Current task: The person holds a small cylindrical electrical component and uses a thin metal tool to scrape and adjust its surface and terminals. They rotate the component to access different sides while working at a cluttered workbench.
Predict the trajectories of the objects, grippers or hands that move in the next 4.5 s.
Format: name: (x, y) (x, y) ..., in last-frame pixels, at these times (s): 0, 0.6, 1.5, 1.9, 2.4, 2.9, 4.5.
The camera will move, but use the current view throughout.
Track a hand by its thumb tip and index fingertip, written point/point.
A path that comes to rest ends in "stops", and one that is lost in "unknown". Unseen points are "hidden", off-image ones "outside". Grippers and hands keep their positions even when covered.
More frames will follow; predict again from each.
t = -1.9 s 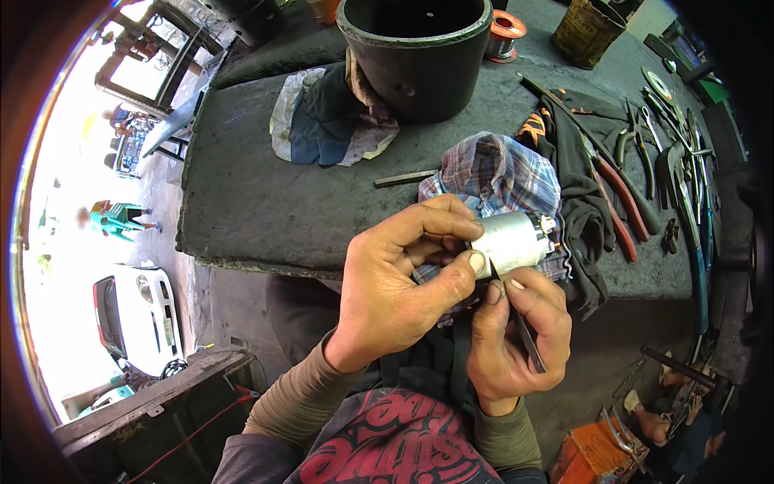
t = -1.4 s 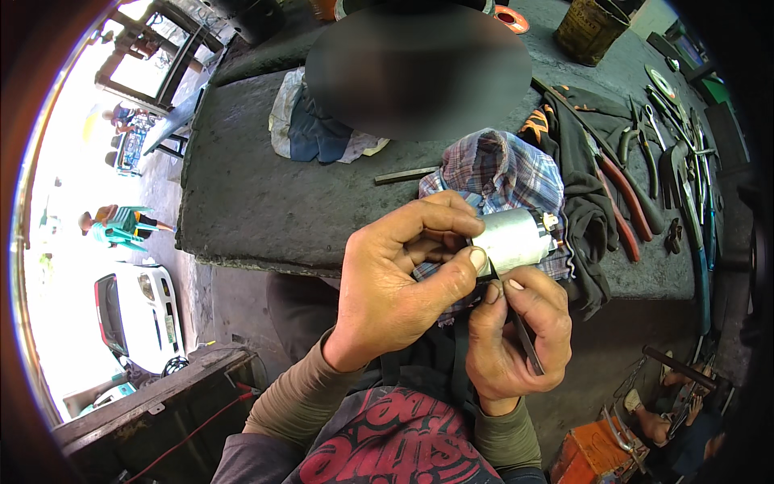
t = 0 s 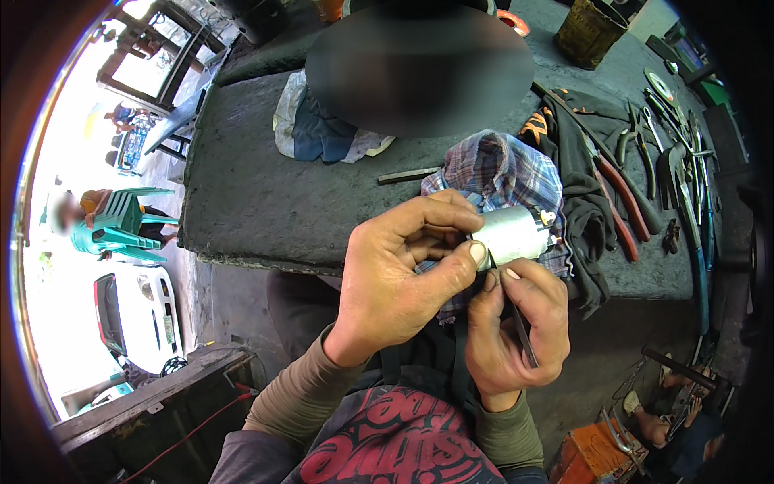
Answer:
right hand: (482, 281)/(506, 274) (481, 286)/(507, 280) (482, 283)/(506, 273) (484, 286)/(507, 278) (483, 290)/(508, 281) (482, 292)/(507, 284) (485, 300)/(508, 296)

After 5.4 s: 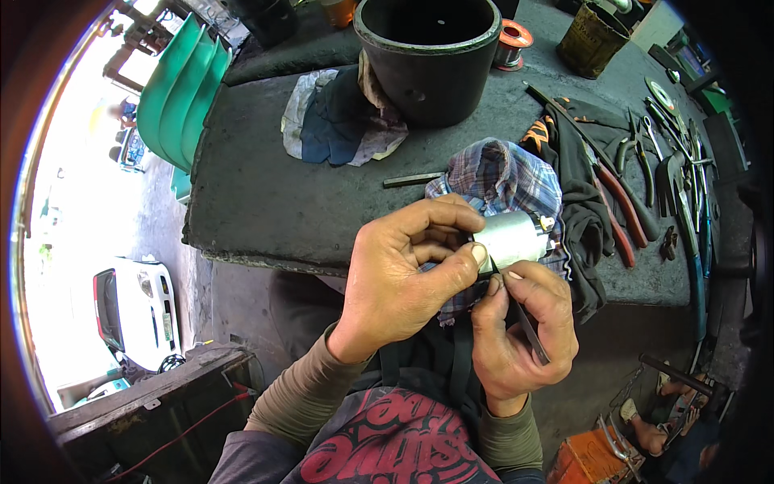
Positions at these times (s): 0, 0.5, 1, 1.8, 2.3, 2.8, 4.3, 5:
silver cylindrical solenoid: (510, 240) (511, 240) (507, 242) (501, 227) (494, 232) (488, 237) stops
thin metal scraping blade: (521, 315) (520, 317) (558, 321) (555, 250) (546, 247) (537, 250) stops
left hand: (475, 256)/(479, 224) (478, 253)/(479, 224) (477, 257)/(476, 224) (490, 245)/(472, 241) (479, 246)/(471, 245) (473, 255)/(463, 252) (469, 250)/(460, 251) (469, 274)/(457, 265)
right hand: (489, 288)/(509, 276) (490, 288)/(509, 276) (519, 288)/(541, 279) (522, 217)/(531, 207) (513, 216)/(528, 206) (506, 222)/(521, 212) stops

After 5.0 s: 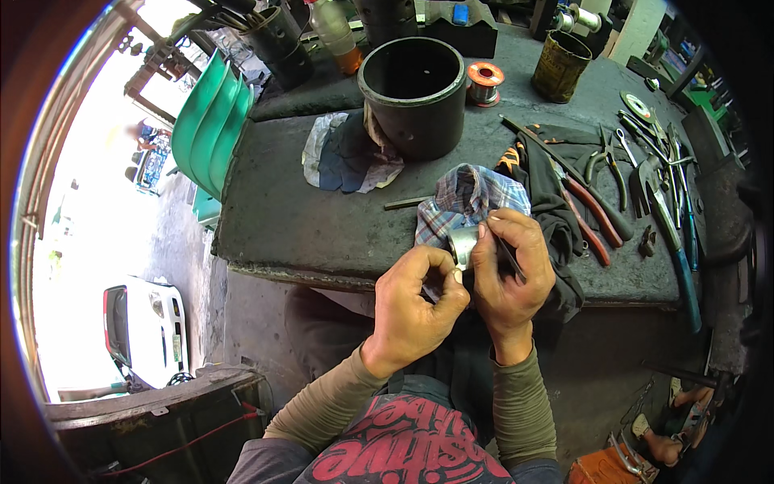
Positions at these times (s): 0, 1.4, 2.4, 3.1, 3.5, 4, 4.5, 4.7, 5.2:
silver cylindrical solenoid: (466, 246) (492, 237) (491, 234) (486, 242) stops
thin metal scraping blade: (507, 253) (540, 239) hidden (550, 261) (497, 314) (491, 306) stops
left hand: (456, 279)/(446, 271) (250, 318)/(255, 323) (253, 337)/(250, 330) (434, 292)/(421, 228) (460, 279)/(461, 225) stops
right hand: (481, 233)/(490, 221) (515, 221)/(519, 209) (508, 212)/(518, 206) (519, 233)/(533, 223) (470, 286)/(488, 287) (464, 279)/(481, 280) (464, 276)/(479, 279) (461, 275)/(478, 277) (464, 272)/(477, 270)

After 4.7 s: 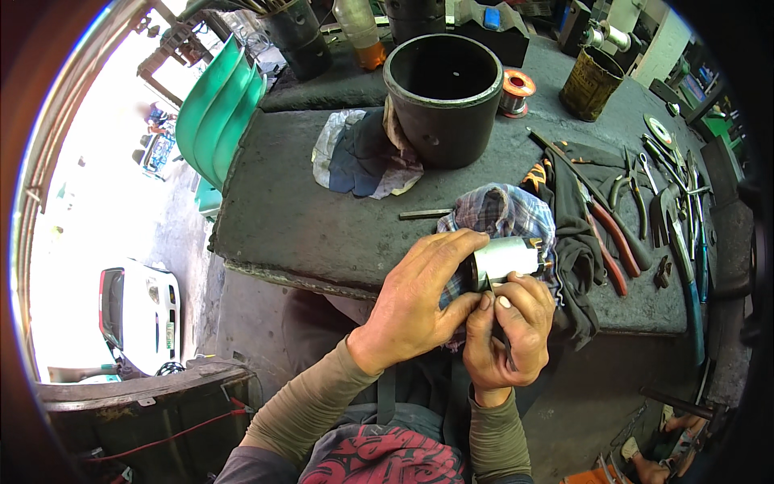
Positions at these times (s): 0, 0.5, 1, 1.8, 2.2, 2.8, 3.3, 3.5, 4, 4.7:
silver cylindrical solenoid: (503, 261) (503, 259) (505, 261) (507, 260) (512, 254) (523, 244) (505, 260) stops
thin metal scraping blade: (502, 332) (506, 328) (508, 332) (521, 335) (516, 335) (507, 335) (500, 334) (497, 332) (494, 333) (492, 342)
right hand: (477, 297)/(497, 302) (481, 294)/(497, 295) (483, 298)/(497, 302) (501, 309)/(512, 304) (503, 293)/(512, 290) (505, 288)/(509, 283) (485, 302)/(495, 301) (483, 302)/(490, 298) (483, 301)/(488, 297) (472, 312)/(484, 315)

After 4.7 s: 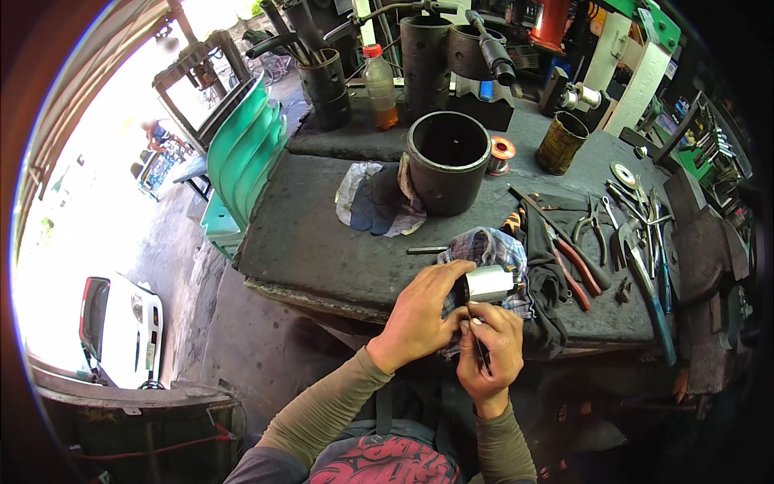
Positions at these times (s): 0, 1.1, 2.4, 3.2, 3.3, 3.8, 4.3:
thin metal scraping blade: (480, 346) (477, 339) (494, 333) (497, 330) (492, 330) (493, 366) (514, 375)
left hand: (461, 312)/(471, 266) (463, 310)/(472, 264) (461, 311)/(470, 266) (464, 311)/(469, 265) (462, 311)/(469, 265) (450, 357)/(455, 340) (379, 383)/(391, 358)
right hand: (463, 325)/(473, 323) (472, 315)/(475, 313) (473, 312)/(485, 313) (476, 312)/(488, 311) (473, 315)/(483, 313) (459, 360)/(470, 354) (492, 370)/(503, 364)

